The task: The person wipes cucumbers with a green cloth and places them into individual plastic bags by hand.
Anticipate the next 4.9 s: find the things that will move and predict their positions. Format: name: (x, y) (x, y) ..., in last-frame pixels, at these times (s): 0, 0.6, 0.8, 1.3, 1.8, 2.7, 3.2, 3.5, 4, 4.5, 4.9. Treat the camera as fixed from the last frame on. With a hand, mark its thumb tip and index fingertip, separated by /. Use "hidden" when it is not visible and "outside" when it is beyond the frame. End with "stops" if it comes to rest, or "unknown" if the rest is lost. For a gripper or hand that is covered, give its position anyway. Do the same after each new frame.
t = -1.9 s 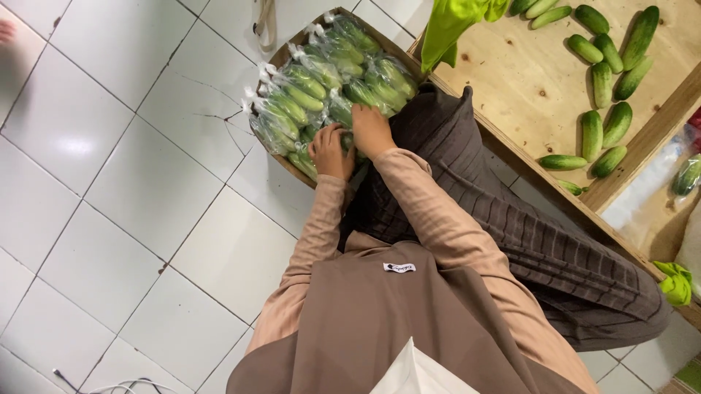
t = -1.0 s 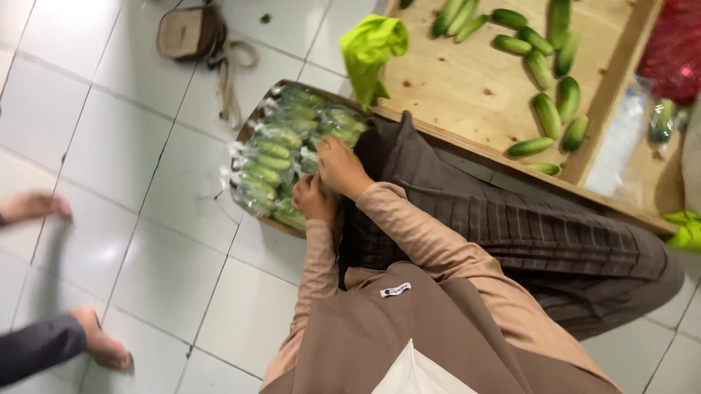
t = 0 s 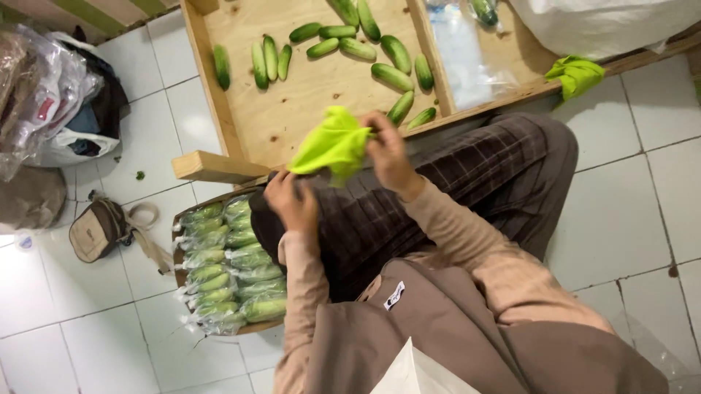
lime green cloth: (332, 146) (420, 141) (417, 139) (429, 129) (387, 129) (373, 141) (355, 145) (359, 156) (344, 158) (363, 159) (356, 170)
green cucumber: (401, 108) (401, 108) (402, 105) (383, 93) (363, 140) (356, 159) (339, 153) (348, 160) (330, 140) (350, 133) (328, 142)
left hand: (304, 177)/(299, 167) (402, 121)/(386, 111) (403, 120)/(390, 118) (393, 121)/(381, 108) (383, 157)/(366, 136) (368, 176)/(369, 155) (360, 176)/(343, 129) (365, 168)/(355, 137) (355, 151)/(358, 144) (349, 142)/(343, 135) (322, 146)/(333, 125)
right hand: (360, 134)/(357, 131) (438, 132)/(442, 126) (436, 130)/(438, 125) (447, 126)/(453, 119) (399, 140)/(393, 131) (375, 116)/(362, 110) (343, 163)/(345, 125) (348, 169)/(350, 142) (338, 161)/(334, 115) (371, 134)/(365, 124) (343, 150)/(333, 138)

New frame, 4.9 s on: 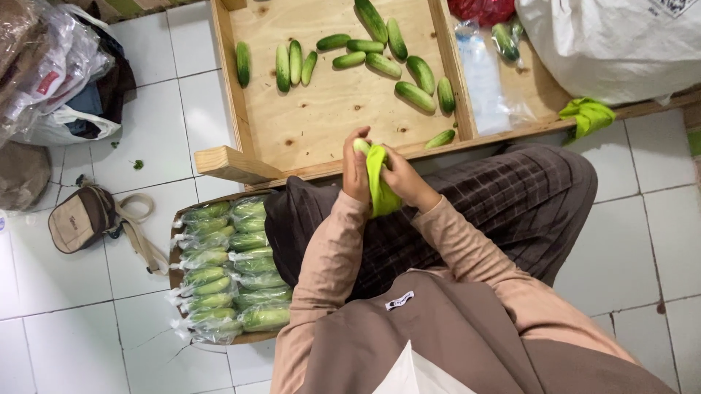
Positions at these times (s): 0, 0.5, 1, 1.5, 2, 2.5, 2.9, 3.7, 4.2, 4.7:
lime green cloth: (379, 182) (399, 175) (401, 167) (392, 166) (401, 164) (376, 182) (387, 178) (386, 162) (398, 172) (393, 169)
green cucumber: (364, 150) (375, 158) (373, 151) (366, 152) (388, 162) (357, 153) (367, 151) (370, 159) (377, 172) (376, 173)
left hand: (357, 154)/(369, 133) (362, 151)/(368, 136) (360, 152)/(358, 129) (362, 151)/(355, 144) (394, 170)/(394, 147) (354, 148)/(352, 143) (353, 150)/(355, 135) (369, 164)/(368, 146) (387, 181)/(376, 159) (388, 178)/(378, 160)
right hand: (372, 160)/(363, 147) (394, 148)/(386, 155) (394, 154)/(400, 157) (400, 157)/(388, 154) (402, 145)/(392, 148) (376, 174)/(362, 154) (386, 163)/(371, 151) (374, 173)/(383, 138) (396, 161)/(389, 161) (386, 174)/(388, 155)

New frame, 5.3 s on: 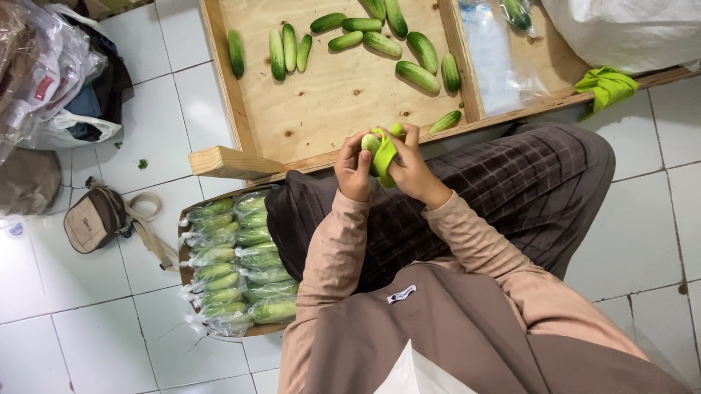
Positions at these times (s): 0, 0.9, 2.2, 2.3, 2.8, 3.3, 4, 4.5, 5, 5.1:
lime green cloth: (384, 155) (375, 162) (392, 156) (388, 157) (399, 169) (397, 157) (400, 160) (383, 167) (398, 160) (396, 156)
green cucumber: (371, 144) (354, 147) (365, 146) (364, 150) (381, 154) (384, 152) (385, 155) (364, 144) (370, 150) (370, 153)
left hand: (363, 151)/(364, 130) (363, 141)/(345, 136) (354, 147)/(359, 129) (360, 148)/(363, 132) (370, 149)/(380, 129) (395, 162)/(389, 135) (388, 156)/(383, 135) (351, 144)/(353, 120) (359, 151)/(351, 134) (357, 152)/(351, 137)
right hand: (378, 156)/(377, 129) (376, 174)/(362, 141) (398, 143)/(380, 132) (386, 159)/(371, 135) (399, 142)/(381, 136) (397, 146)/(379, 136) (398, 140)/(380, 129) (382, 153)/(369, 142) (404, 140)/(395, 159) (393, 144)/(385, 150)

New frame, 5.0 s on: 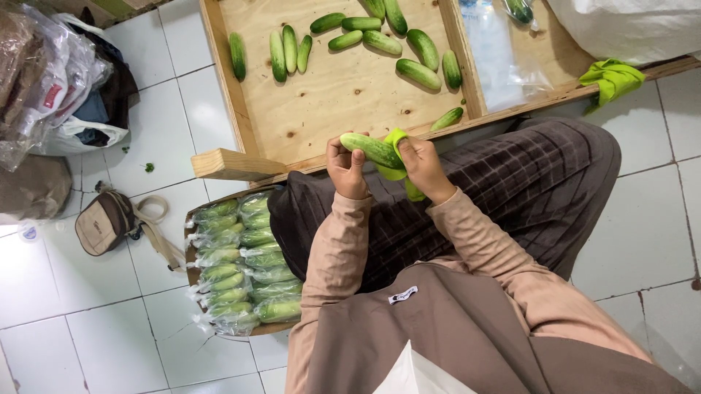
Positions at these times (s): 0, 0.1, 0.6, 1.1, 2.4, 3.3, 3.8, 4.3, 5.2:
lime green cloth: (399, 159) (397, 155) (386, 168) (376, 167) (228, 166) stops
green cucumber: (370, 150) (370, 152) (366, 155) (348, 141) (258, 206) (457, 90) (515, 62) (524, 54) (633, 59)
clear plastic bag: hidden hidden hidden hidden hidden hidden (491, 53) (491, 53) (542, 53)
left hand: (359, 151)/(350, 134) (357, 152)/(351, 137) (373, 151)/(375, 132) (342, 141)/(337, 132) (229, 183)/(230, 179) (439, 101)/(437, 77) (492, 115)/(493, 108) (489, 116)/(492, 109) (473, 86)/(467, 83)
right hand: (404, 138)/(396, 158) (393, 143)/(385, 149) (382, 140)/(370, 138) (362, 160)/(354, 142) (214, 157)/(218, 132) (443, 103)/(446, 91) (511, 82)/(526, 66) (519, 74)/(527, 68) (598, 59)/(614, 30)

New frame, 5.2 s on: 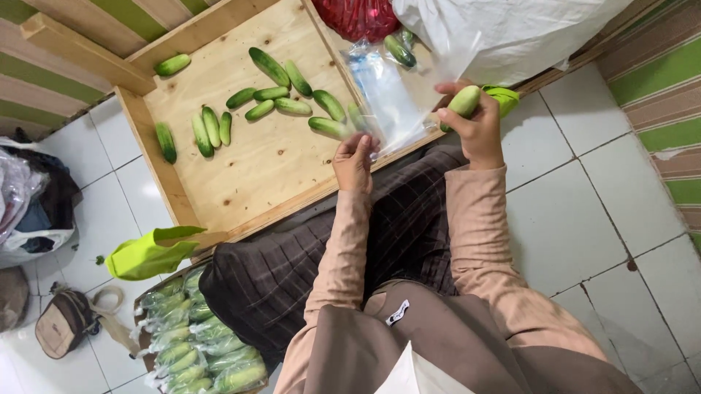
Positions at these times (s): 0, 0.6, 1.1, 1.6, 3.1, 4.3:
green cucumber: (462, 104) (409, 158) (353, 204) (340, 202) (314, 217) hidden
clear plastic bag: (411, 101) (349, 160) (322, 213) (309, 224) (306, 228) (313, 214)
left hand: (366, 136)/(361, 134) (324, 177)/(301, 161) (313, 189)/(315, 190) (289, 205)/(285, 209) (323, 219)/(310, 208) (340, 221)/(328, 207)
right hand: (436, 108)/(441, 84) (382, 173)/(381, 152) (339, 220)/(334, 211) (337, 220)/(325, 188) (315, 228)/(307, 207) (292, 212)/(288, 214)

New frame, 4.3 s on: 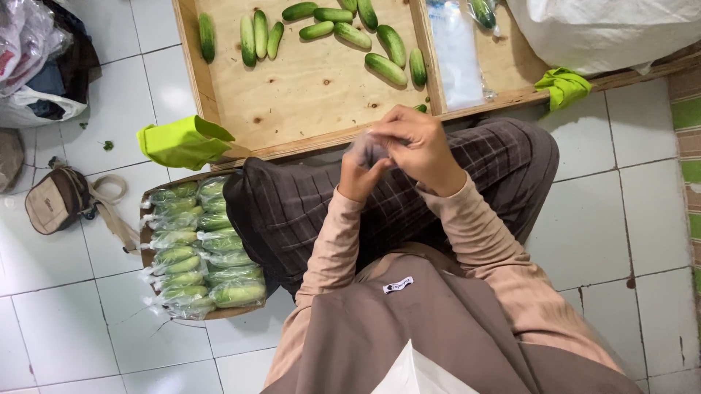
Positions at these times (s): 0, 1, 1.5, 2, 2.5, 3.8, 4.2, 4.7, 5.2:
green cucumber: hidden (361, 218) (356, 222) (368, 202) (382, 179) (376, 131) (377, 133) (388, 142) (389, 151)
clear plastic bag: (369, 149) (383, 179) (378, 182) (391, 205) (391, 182) (372, 131) (374, 134) (381, 144) (383, 153)
left hand: (394, 164)/(381, 148) (379, 172)/(382, 191) (378, 173)/(376, 193) (387, 205)/(385, 212) (386, 190)/(374, 189) (368, 131)/(364, 132) (370, 138)/(367, 139) (374, 149)/(373, 145) (384, 164)/(379, 158)
right hand: (367, 131)/(364, 132) (391, 152)/(393, 152) (382, 183)/(381, 169) (403, 205)/(411, 209) (419, 181)/(409, 173) (368, 142)/(367, 145) (370, 152)/(373, 142) (379, 153)/(378, 150) (383, 160)/(380, 160)

